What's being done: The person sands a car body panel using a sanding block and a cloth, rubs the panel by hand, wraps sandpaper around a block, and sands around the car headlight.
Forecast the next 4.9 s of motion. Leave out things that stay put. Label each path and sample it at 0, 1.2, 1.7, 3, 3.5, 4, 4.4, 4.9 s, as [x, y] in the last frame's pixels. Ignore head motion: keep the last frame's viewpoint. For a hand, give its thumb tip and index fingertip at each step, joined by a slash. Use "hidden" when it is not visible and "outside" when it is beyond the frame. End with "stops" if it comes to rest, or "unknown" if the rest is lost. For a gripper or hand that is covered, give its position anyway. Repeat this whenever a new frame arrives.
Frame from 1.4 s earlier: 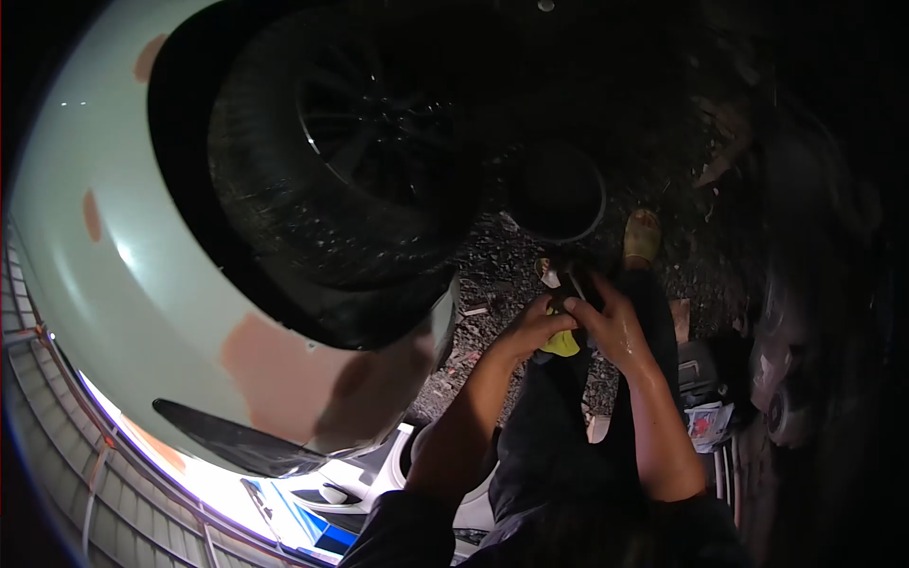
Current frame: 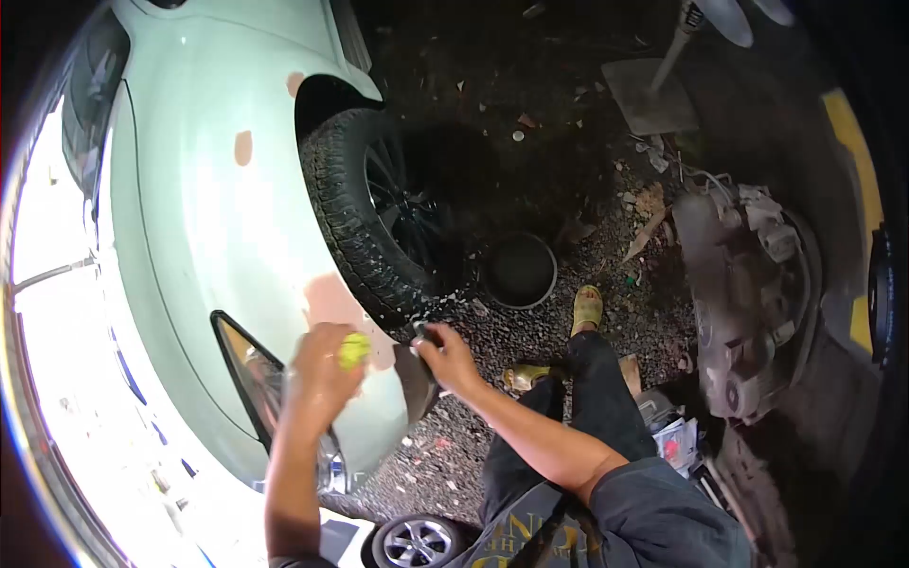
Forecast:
yellow cloth: [352, 349] [301, 355] [301, 354] [300, 350] [301, 353] [302, 354] [301, 349] [299, 357]
sanding block with black sandpaper: [425, 337] [345, 320] [355, 297] [355, 316] [349, 314] [349, 372] [349, 369] [352, 330]
left hand: [360, 361]/[350, 333] [305, 361]/[300, 341] [304, 361]/[300, 342] [301, 358]/[301, 340] [299, 356]/[303, 340] [299, 357]/[307, 340] [299, 357]/[308, 344] [304, 361]/[300, 348]
right hand: [416, 342]/[425, 329] [340, 334]/[352, 305] [351, 306]/[360, 283] [344, 326]/[357, 307] [338, 320]/[354, 305] [337, 377]/[349, 357] [337, 367]/[350, 346] [342, 336]/[356, 318]

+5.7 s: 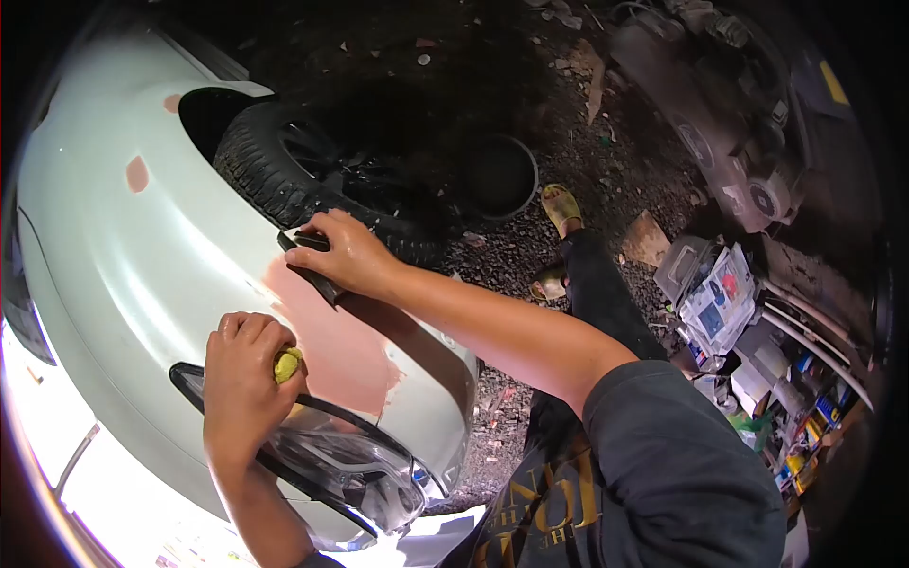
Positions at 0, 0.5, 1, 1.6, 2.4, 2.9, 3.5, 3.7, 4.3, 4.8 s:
yellow cloth: [286, 366] [285, 364] [288, 366] [287, 366] [289, 376] [288, 370] [272, 357] [269, 356] [270, 355] [252, 352]
sanding block with black sandpaper: [308, 243] [340, 354] [330, 322] [321, 264] [294, 238] [283, 262] [327, 340] [285, 272] [322, 347] [274, 266]
left hand: [294, 366]/[285, 347] [294, 366]/[285, 347] [291, 367]/[283, 346] [293, 367]/[283, 345] [293, 374]/[292, 361] [293, 366]/[281, 359] [272, 355]/[267, 333] [273, 350]/[265, 334] [272, 355]/[266, 331] [250, 344]/[253, 322]
right hand: [292, 258]/[308, 233] [342, 362]/[328, 325] [338, 332]/[324, 300] [326, 273]/[320, 249] [299, 259]/[293, 235] [300, 287]/[290, 262] [340, 351]/[322, 320] [296, 286]/[284, 258] [330, 348]/[311, 321] [284, 277]/[268, 253]

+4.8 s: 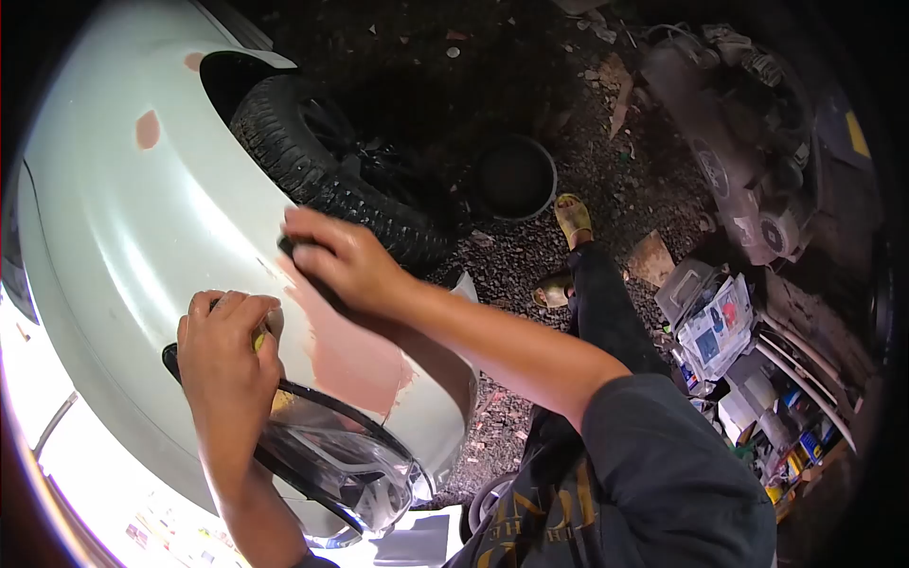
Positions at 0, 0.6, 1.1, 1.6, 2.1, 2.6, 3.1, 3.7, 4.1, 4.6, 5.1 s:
yellow cloth: [260, 339] [252, 334] [243, 327] [236, 296] [575, 153] [692, 148] [735, 194] [725, 222] [731, 217] [718, 212] [702, 221]
sanding block with black sandpaper: [291, 246] [323, 337] [321, 318] [478, 260] [615, 214] [702, 216] [723, 261] [707, 282] [714, 279] [703, 277] [689, 286]
left hand: [258, 331]/[264, 307] [258, 312]/[254, 307] [248, 308]/[246, 294] [245, 273]/[234, 264] [512, 242]/[452, 204] unknown
right hand: [301, 259]/[285, 231] [330, 323]/[315, 293] [339, 325]/[318, 297] [430, 200]/[428, 140] [594, 196]/[560, 127] [696, 189]/[685, 125] [740, 225]/[725, 171] [725, 249]/[718, 203] [732, 242]/[725, 198] [718, 238]/[714, 193] [702, 248]/[695, 203]

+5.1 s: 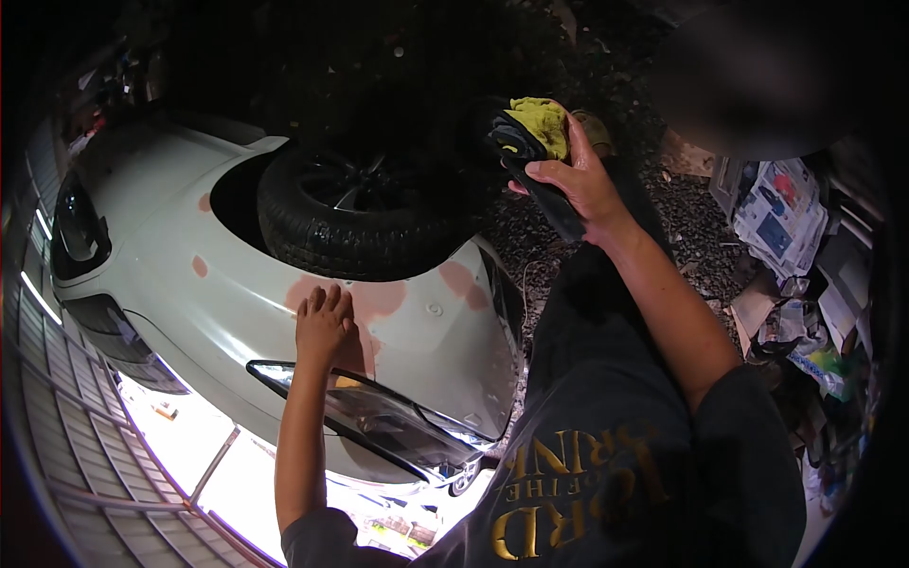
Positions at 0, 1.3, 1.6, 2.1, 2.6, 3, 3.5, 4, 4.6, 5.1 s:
yellow cloth: [537, 128] [417, 403] [471, 450] [482, 425] [363, 392] [302, 369] [282, 388] [271, 382] [276, 383] [284, 384]
sanding block with black sandpaper: [555, 207] [439, 441] [385, 447] [397, 397] [369, 356] [364, 353] [367, 362] [336, 353] [295, 331] [345, 352]
left hand: [345, 319]/[346, 295] [402, 382]/[404, 361] [422, 439]/[431, 401] [441, 423]/[436, 363] [306, 381]/[285, 373] [308, 375]/[295, 367] [285, 392]/[286, 382] [261, 379]/[265, 368] [269, 383]/[272, 369] [279, 386]/[282, 369]
right hand: [529, 166]/[536, 108] [463, 447]/[388, 417] [396, 453]/[332, 419] [397, 449]/[385, 389] [381, 370]/[354, 344] [382, 366]/[348, 359] [376, 368]/[349, 359] [341, 363]/[322, 341] [314, 352]/[294, 337] [363, 367]/[337, 360]

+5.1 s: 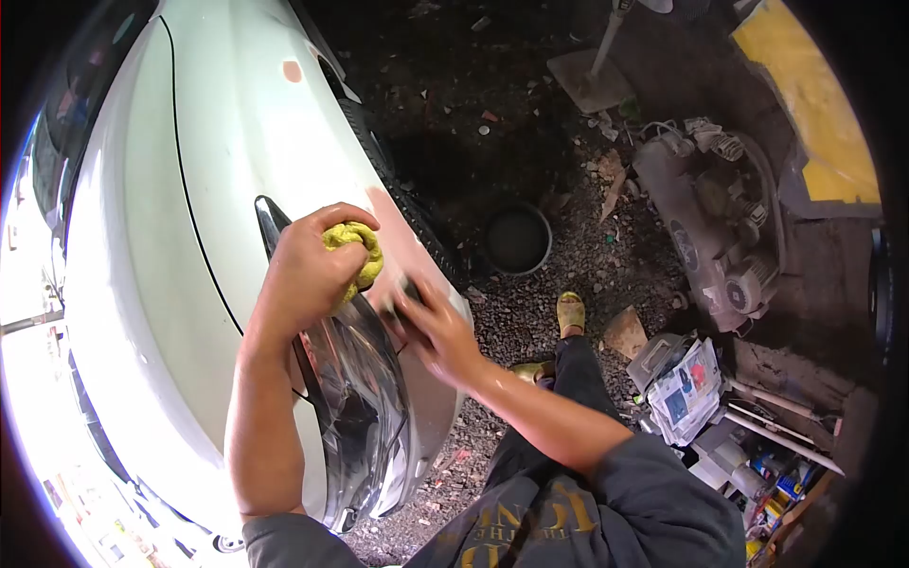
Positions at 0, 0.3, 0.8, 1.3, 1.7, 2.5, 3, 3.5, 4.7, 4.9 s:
yellow cloth: [354, 253] [353, 253] [347, 250] [345, 247] [354, 234] [347, 253] [339, 267] [341, 268] [327, 254] [331, 255]
sanding block with black sandpaper: [406, 291] [368, 203] [386, 237] [409, 286] [367, 209] [429, 313] [419, 306] [390, 253] [437, 326] [524, 325]
left hand: [357, 247]/[366, 234] [373, 224]/[363, 231] [370, 217]/[357, 231] [372, 213]/[356, 225] [373, 212]/[354, 198] [348, 245]/[359, 217] [362, 221]/[352, 229] [358, 218]/[354, 224] [342, 193]/[329, 218] [328, 210]/[334, 218]
right hand: [402, 327]/[392, 293] [365, 241]/[358, 203] [377, 275]/[375, 240] [408, 326]/[402, 292] [357, 231]/[364, 196] [423, 342]/[416, 315] [416, 335]/[405, 307] [390, 285]/[383, 253] [433, 353]/[429, 326] [525, 331]/[523, 305]

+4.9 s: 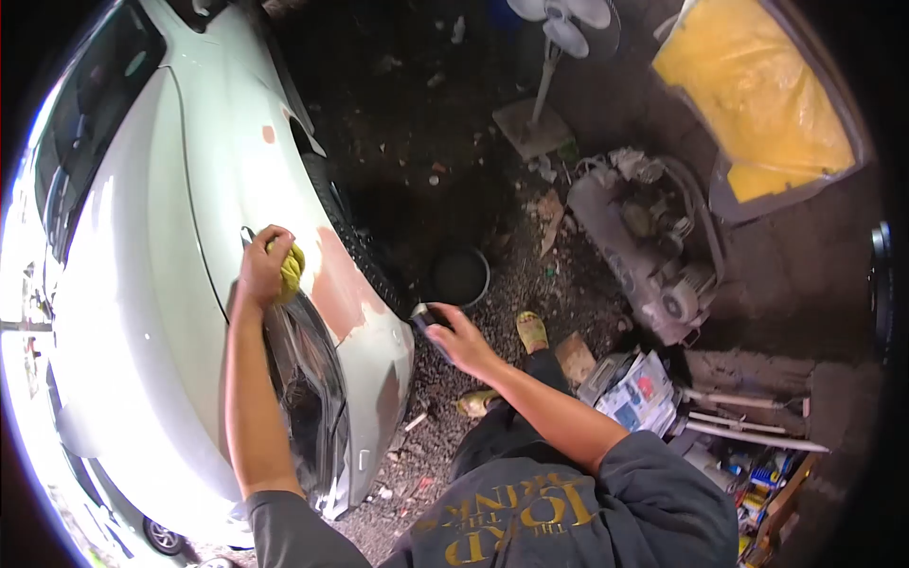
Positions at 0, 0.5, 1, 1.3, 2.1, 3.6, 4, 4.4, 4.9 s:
yellow cloth: [288, 267] [549, 326] [567, 214] [505, 157] [476, 123] [472, 101] [462, 86] [477, 95] [489, 193]
sanding block with black sandpaper: [429, 324] [543, 239] [519, 165] [477, 124] [423, 125] [399, 96] [398, 92] [412, 104] [445, 224]
left hand: [287, 237]/[291, 243] [543, 288]/[527, 266] [534, 169]/[533, 167] [469, 131]/[466, 130] [447, 113]/[421, 146] [421, 109]/[418, 114] [415, 91]/[408, 101] [430, 106]/[422, 116] [452, 227]/[449, 226]
right hand: [429, 327]/[429, 310] [546, 232]/[532, 223] [553, 173]/[521, 151] [516, 111]/[489, 84] [417, 104]/[403, 116] [419, 80]/[376, 79] [422, 85]/[377, 74] [409, 91]/[350, 89] [436, 190]/[425, 205]

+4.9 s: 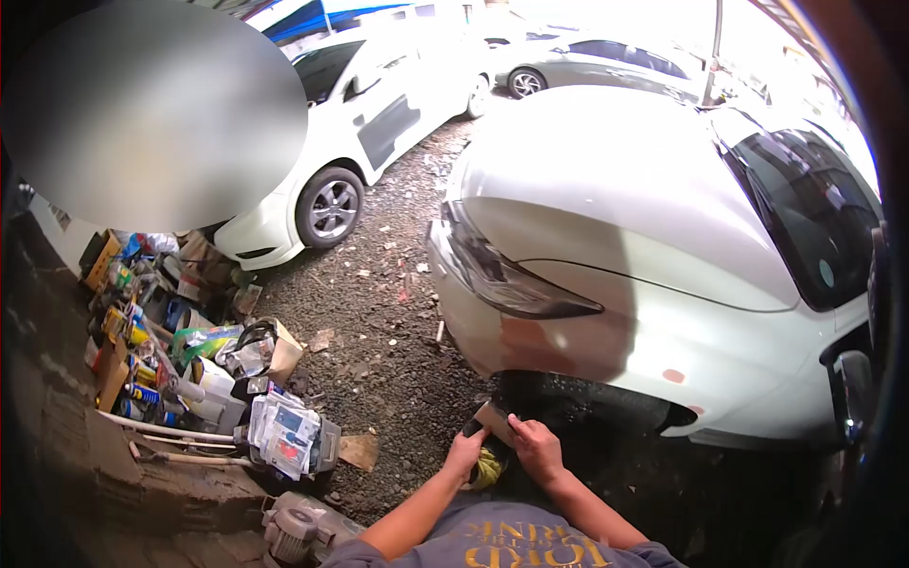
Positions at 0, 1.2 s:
yellow cloth: [484, 467] [493, 442]
sanding block with black sandpaper: [493, 422] [491, 482]
left hand: [488, 425]/[493, 428] [479, 481]/[487, 481]
right hand: [515, 436]/[510, 418] [495, 448]/[487, 439]

